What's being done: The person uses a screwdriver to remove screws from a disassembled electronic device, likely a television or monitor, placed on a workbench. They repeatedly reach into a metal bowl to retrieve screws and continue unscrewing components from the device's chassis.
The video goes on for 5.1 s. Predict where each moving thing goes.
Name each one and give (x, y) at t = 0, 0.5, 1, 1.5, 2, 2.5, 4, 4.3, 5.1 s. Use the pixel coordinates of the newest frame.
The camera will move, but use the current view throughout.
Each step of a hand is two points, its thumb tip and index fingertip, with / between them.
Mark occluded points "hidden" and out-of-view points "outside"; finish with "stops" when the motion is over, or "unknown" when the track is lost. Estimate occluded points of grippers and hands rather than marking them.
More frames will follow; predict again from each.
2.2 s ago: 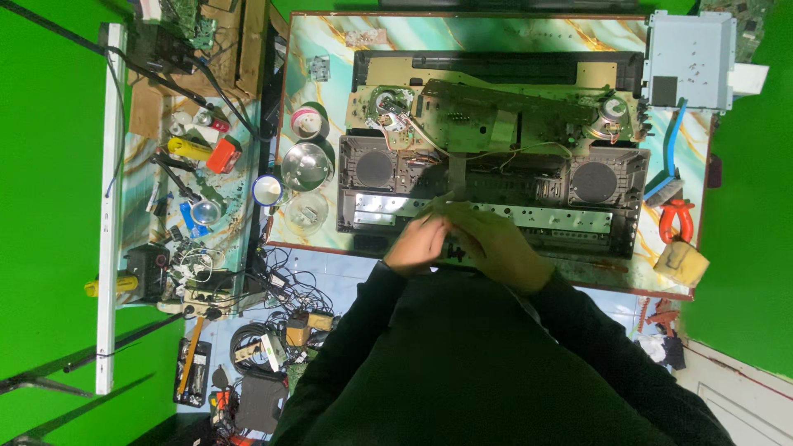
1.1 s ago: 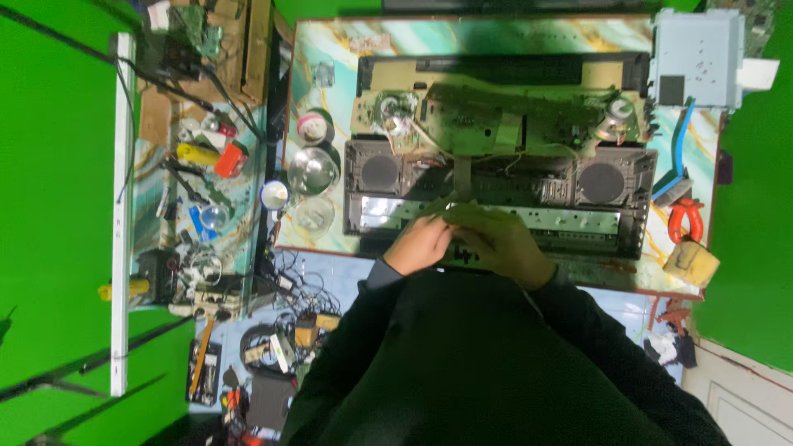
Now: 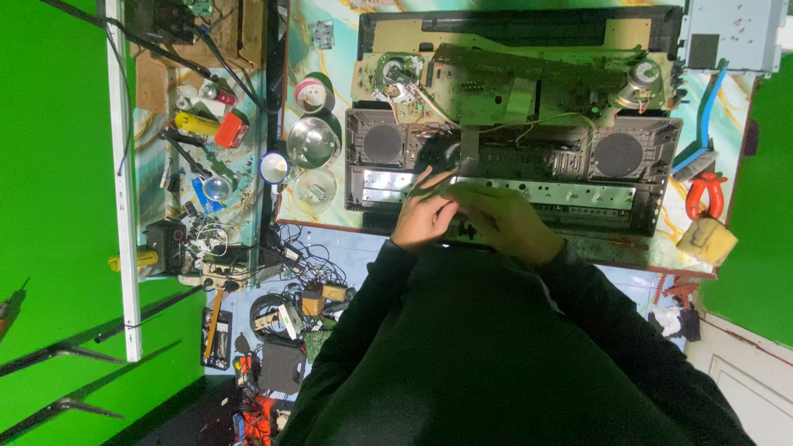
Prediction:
orange and black screwdriver: hidden (458, 197) (457, 189) (456, 192) (461, 186) (465, 204) (510, 201) (510, 210) (511, 209)
left hand: (456, 200)/(460, 186) (452, 201)/(461, 183) (457, 196)/(456, 192) (450, 197)/(453, 186) (453, 200)/(452, 189) (455, 208)/(467, 199) (502, 204)/(509, 195) (503, 208)/(513, 196) (503, 212)/(516, 194)
right hand: (464, 210)/(450, 188) (461, 206)/(452, 181) (461, 197)/(456, 178) (450, 193)/(452, 177) (458, 192)/(455, 181) (464, 215)/(456, 200) (513, 210)/(509, 189) (515, 210)/(512, 194) (513, 213)/(517, 194)

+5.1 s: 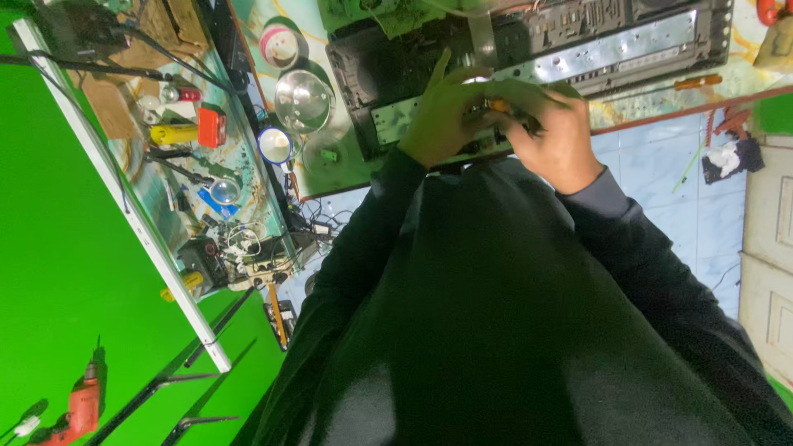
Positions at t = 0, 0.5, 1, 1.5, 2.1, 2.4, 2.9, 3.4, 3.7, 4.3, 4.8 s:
orange and black screwdriver: (498, 107) (497, 108) (497, 100) (436, 104) (360, 199) (318, 279) (268, 432) outside (147, 436) (60, 352) (53, 294)
left hand: (492, 114)/(501, 87) (488, 112)/(503, 95) (486, 113)/(501, 90) (442, 116)/(436, 92) (371, 195)/(373, 190) (324, 270)/(336, 269) (274, 429)/(283, 421) outside/(211, 445) (147, 433)/(157, 423) (68, 351)/(84, 355) (63, 296)/(71, 297)
right hand: (499, 110)/(497, 85) (507, 111)/(496, 96) (498, 110)/(495, 92) (505, 90)/(502, 93) (395, 143)/(396, 156) (334, 243)/(348, 245) (254, 418)/(258, 414) (174, 444)/(170, 441) (118, 401)/(122, 396) (63, 356)/(63, 351) (120, 317)/(125, 312)

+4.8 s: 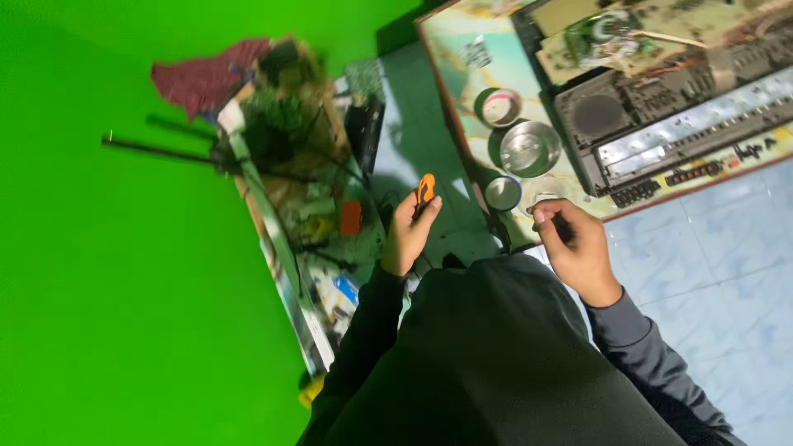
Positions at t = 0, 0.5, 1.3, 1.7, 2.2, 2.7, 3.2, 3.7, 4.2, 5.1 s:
orange and black screwdriver: (424, 196) (638, 106) (754, 128) (755, 141) (740, 142) (739, 136) (745, 129) (752, 136) (759, 139) (772, 124)
left hand: (438, 198)/(435, 205) (655, 112)/(639, 129) (767, 139)/(745, 149) (759, 148)/(745, 155) (744, 146)/(732, 152) (745, 142)/(733, 148) (761, 119)/(741, 141) (760, 130)/(753, 142) (767, 130)/(761, 140) (787, 113)/(774, 125)
right hand: (540, 214)/(538, 212) outside/(792, 147) outside (758, 167)/(768, 163) (707, 162)/(724, 157) (705, 164)/(720, 158) (771, 149)/(780, 142) outside outside (718, 166)/(712, 165)

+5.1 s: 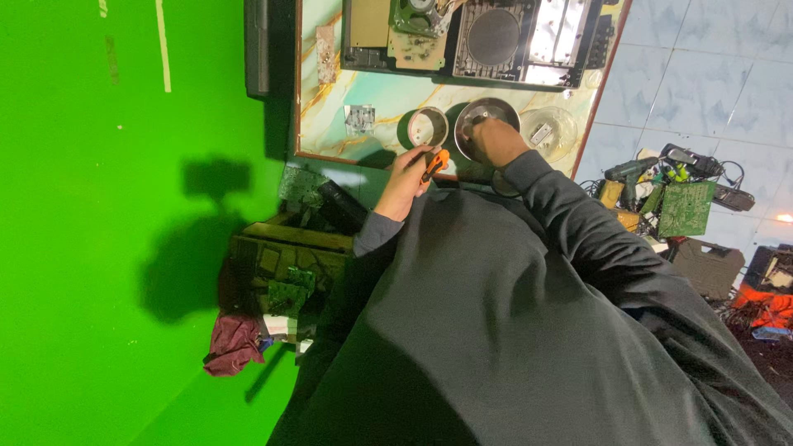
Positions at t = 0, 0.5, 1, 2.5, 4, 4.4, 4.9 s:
orange and black screwdriver: (435, 165) (444, 167) (446, 170) (406, 223) (570, 27) outside (518, 26)
small metal screw: hidden hidden hidden (425, 209) (603, 0) outside hidden
left hand: (429, 151)/(441, 152) (439, 153)/(450, 150) (439, 155)/(450, 153) (404, 206)/(415, 212) outside/(580, 10) outside (501, 35)/(511, 11)
right hand: (483, 139)/(481, 139) (481, 137)/(474, 130) (481, 137)/(479, 137) (438, 216)/(432, 210) (609, 3)/outside outside outside

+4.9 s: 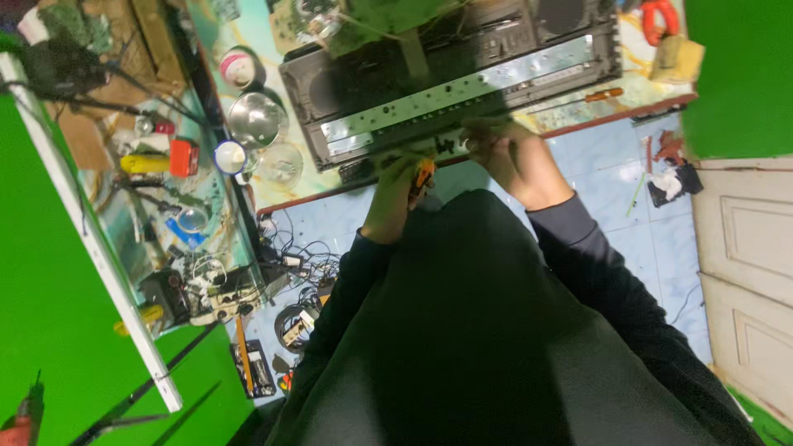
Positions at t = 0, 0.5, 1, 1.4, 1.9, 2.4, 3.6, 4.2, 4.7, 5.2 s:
orange and black screwdriver: (421, 177) (358, 194) (360, 162) (366, 145) (372, 142) (375, 142) (383, 125) stops
left hand: (409, 170)/(426, 165) (350, 179)/(367, 178) (349, 153)/(367, 145) (357, 140)/(370, 131) (362, 136)/(373, 128) (363, 136)/(372, 126) (374, 122)/(382, 122) stops
right hand: (493, 136)/(473, 126) (418, 137)/(399, 119) (416, 111)/(408, 110) (417, 94)/(404, 92) (417, 87)/(414, 94) (421, 96)/(423, 100) (413, 113)/(412, 110) (417, 120)/(411, 112) (416, 118)/(414, 111) (414, 110)/(411, 104)

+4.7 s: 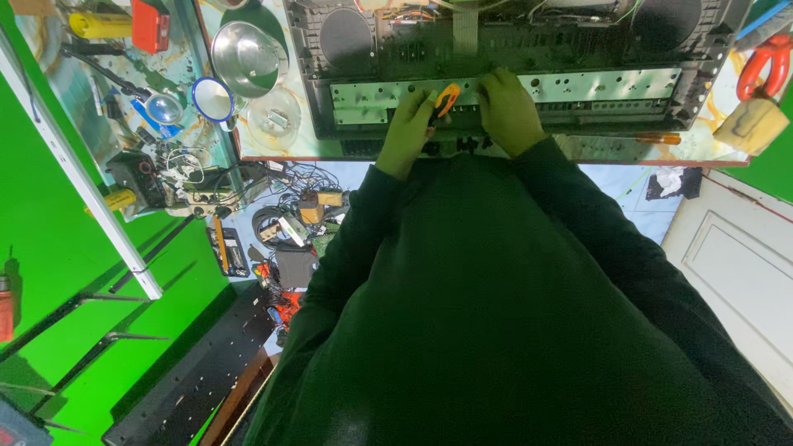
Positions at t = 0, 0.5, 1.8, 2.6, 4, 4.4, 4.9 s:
orange and black screwdriver: (444, 102) (440, 102) (433, 106) (430, 106) (445, 114) (497, 112) (580, 149)
left hand: (432, 95)/(443, 100) (428, 98)/(440, 93) (421, 104)/(431, 99) (417, 102)/(430, 99) (433, 108)/(442, 111) (457, 109)/(460, 96) (467, 131)/(475, 117)
right hand: (483, 97)/(483, 87) (486, 93)/(484, 83) (484, 82)/(483, 77) (490, 100)/(487, 83) (484, 114)/(474, 89) (487, 128)/(491, 111) (497, 149)/(501, 135)

